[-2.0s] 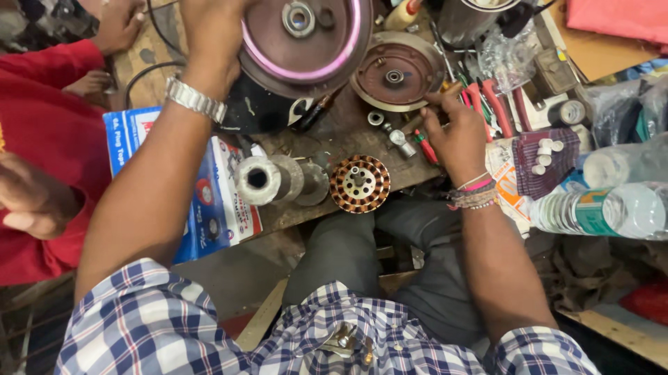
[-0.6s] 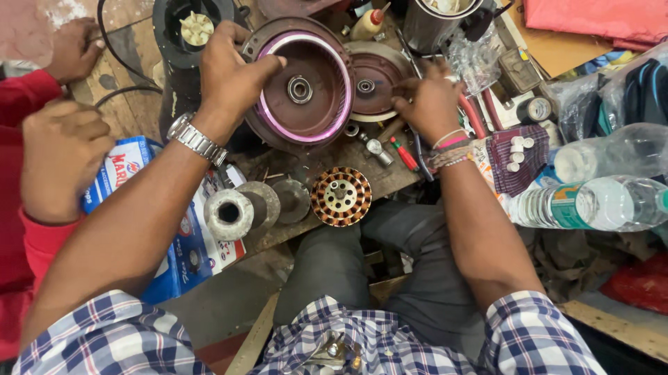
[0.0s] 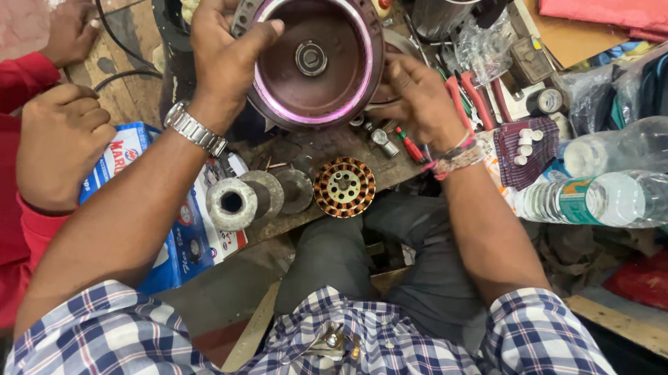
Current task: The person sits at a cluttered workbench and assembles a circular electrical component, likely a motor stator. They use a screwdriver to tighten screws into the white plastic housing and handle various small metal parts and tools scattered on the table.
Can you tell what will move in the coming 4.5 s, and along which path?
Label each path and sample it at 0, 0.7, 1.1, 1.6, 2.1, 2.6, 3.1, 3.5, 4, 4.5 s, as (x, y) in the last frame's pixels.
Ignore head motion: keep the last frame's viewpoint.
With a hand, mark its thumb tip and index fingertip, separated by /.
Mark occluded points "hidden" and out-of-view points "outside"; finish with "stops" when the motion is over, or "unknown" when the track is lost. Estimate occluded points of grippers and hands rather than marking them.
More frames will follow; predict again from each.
cream motor cover with maroon inside: (310, 57) (335, 69) (325, 69) (310, 80) (302, 79) (279, 34) (282, 42) stops
purple metal rotor ring: (312, 59) (335, 68) (328, 65) (313, 77) (383, 23) (379, 66) (373, 73) (373, 73) (366, 64) (366, 66)
small maroon motor end cover: (395, 68) (395, 68) (395, 68) (395, 68) (395, 68) (395, 68) (395, 68) (364, 66) (358, 54) (362, 58)
left hand: (275, 25)/outside (297, 56)/(284, 30) (261, 14)/(277, 21) (255, 21)/(264, 35) (246, 16)/(254, 34) outside/(203, 9) outside/(206, 25) outside/(212, 15) outside/(207, 23) outside/(214, 16)
right hand: (391, 73)/(377, 57) (380, 88)/(372, 68) (379, 83)/(363, 78) (328, 141)/(323, 120) (404, 85)/(404, 63) (381, 99)/(380, 81) (376, 103)/(376, 90) (376, 102)/(367, 91) (363, 105)/(356, 93) (363, 110)/(357, 91)

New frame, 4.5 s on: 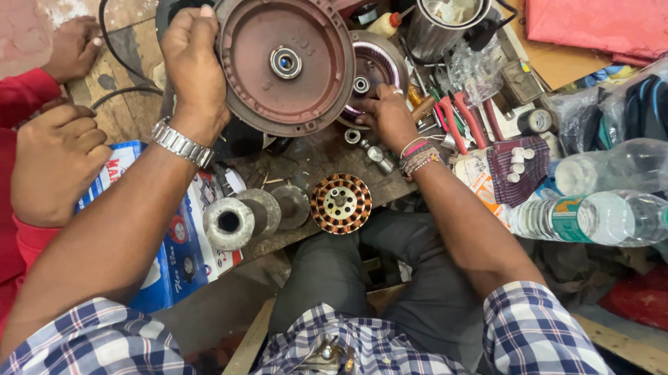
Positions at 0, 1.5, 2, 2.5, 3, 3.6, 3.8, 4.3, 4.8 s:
cream motor cover with maroon inside: (285, 63) (379, 78) (376, 58) (367, 69) (365, 68) (360, 69) (353, 72) (358, 66) (358, 66)
purple metal rotor ring: (365, 80) hidden (352, 102) hidden hidden hidden hidden hidden hidden
left hand: (206, 13)/(218, 32) (315, 109)/(335, 87) (282, 98)/(302, 54) (284, 103)/(303, 69) (281, 102)/(302, 75) (282, 100)/(302, 75) (285, 99)/(305, 72) (285, 95)/(303, 69) (294, 75)/(291, 68)
right hand: (362, 122)/(357, 104) (424, 88)/(403, 69) (418, 78)/(410, 47) (411, 88)/(398, 48) (407, 79)/(395, 44) (398, 76)/(391, 54) (394, 74)/(401, 43) (461, 49)/(463, 30) (399, 91)/(418, 61)

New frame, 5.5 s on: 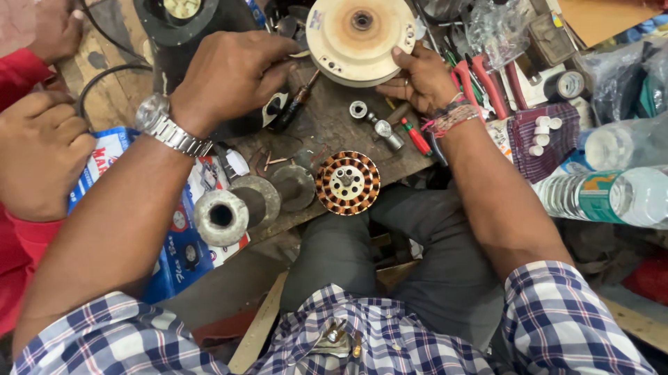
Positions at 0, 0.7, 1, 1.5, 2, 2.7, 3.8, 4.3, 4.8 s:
cream motor cover with maroon inside: (361, 28) (354, 40) (351, 51) stops
small metal screws: hidden hidden hidden hidden hidden hidden hidden (519, 100) (436, 64)
left hand: (290, 69)/(293, 50) (289, 72)/(290, 52) (282, 69)/(291, 50) (282, 66)/(291, 54) (277, 64)/(291, 56) (295, 71)/(297, 58) (289, 84)/(299, 70) (290, 84)/(298, 69) (307, 77)/(305, 62)
right hand: (396, 49)/(389, 49) (389, 65)/(392, 53) (389, 70)/(400, 45) (358, 124)/(354, 115) (457, 60)/(460, 43) (526, 125)/(530, 113) (501, 135)/(500, 131) (535, 98)/(525, 89) (459, 31)/(442, 36)

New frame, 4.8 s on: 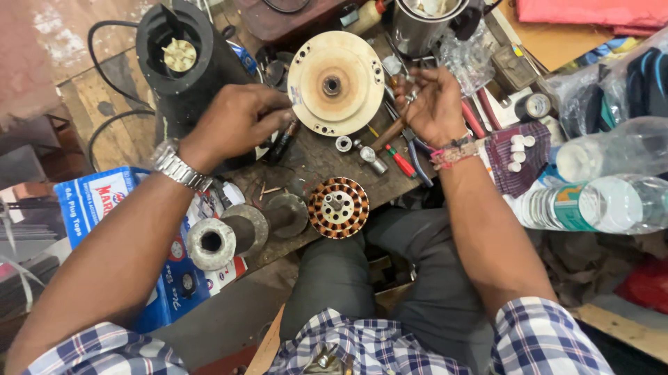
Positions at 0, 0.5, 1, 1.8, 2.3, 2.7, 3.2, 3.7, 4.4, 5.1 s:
cream motor cover with maroon inside: (334, 83) (343, 86) (348, 87) (342, 89) (337, 92) (337, 91) (337, 92) (335, 91) stops
left hand: (289, 117)/(287, 104) (315, 70)/(303, 72) (309, 63)/(307, 69) (303, 61)/(305, 51) (306, 63)/(303, 55) (306, 61)/(304, 59) (306, 58)/(304, 61) (308, 51)/(299, 64) (304, 55)/(301, 61) (308, 52)/(297, 64)
right hand: (427, 68)/(413, 73) (387, 82)/(385, 91) (391, 85)/(389, 98) (382, 98)/(381, 102) (380, 96)/(381, 105) (379, 93)/(378, 102) (380, 86)/(382, 101) (378, 93)/(379, 100) (378, 86)/(384, 103) (372, 97)/(374, 104)

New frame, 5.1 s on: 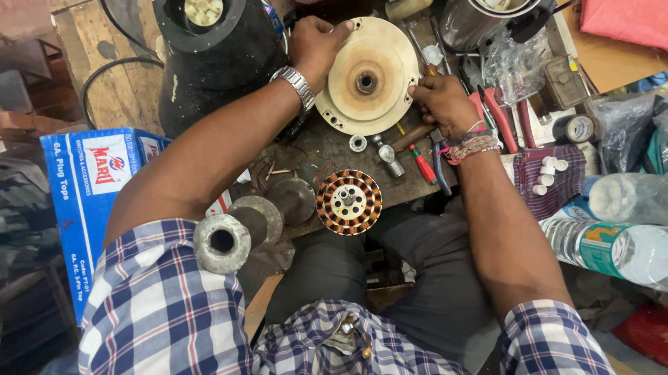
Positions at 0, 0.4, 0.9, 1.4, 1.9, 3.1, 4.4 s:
left hand: (351, 26)/(334, 38) (356, 27)/(335, 37) (350, 33)/(339, 39) (350, 36)/(346, 37) (342, 36)/(344, 33) (344, 35)/(332, 24) (347, 33)/(343, 34)

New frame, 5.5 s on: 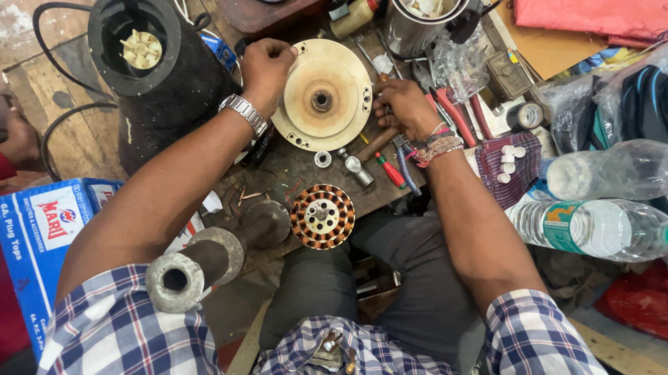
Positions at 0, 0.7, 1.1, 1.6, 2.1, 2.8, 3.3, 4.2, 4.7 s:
small metal screws: hidden (379, 91) (376, 91) (373, 92) (365, 98) (366, 97) (365, 97) hidden hidden
right hand: (381, 99)/(372, 94) (390, 86)/(383, 85) (382, 86)/(382, 92) (379, 93)/(372, 87) (364, 103)/(370, 96) (361, 105)/(373, 96) (366, 102)/(370, 100) (395, 76)/(389, 65) (327, 99)/(322, 91)

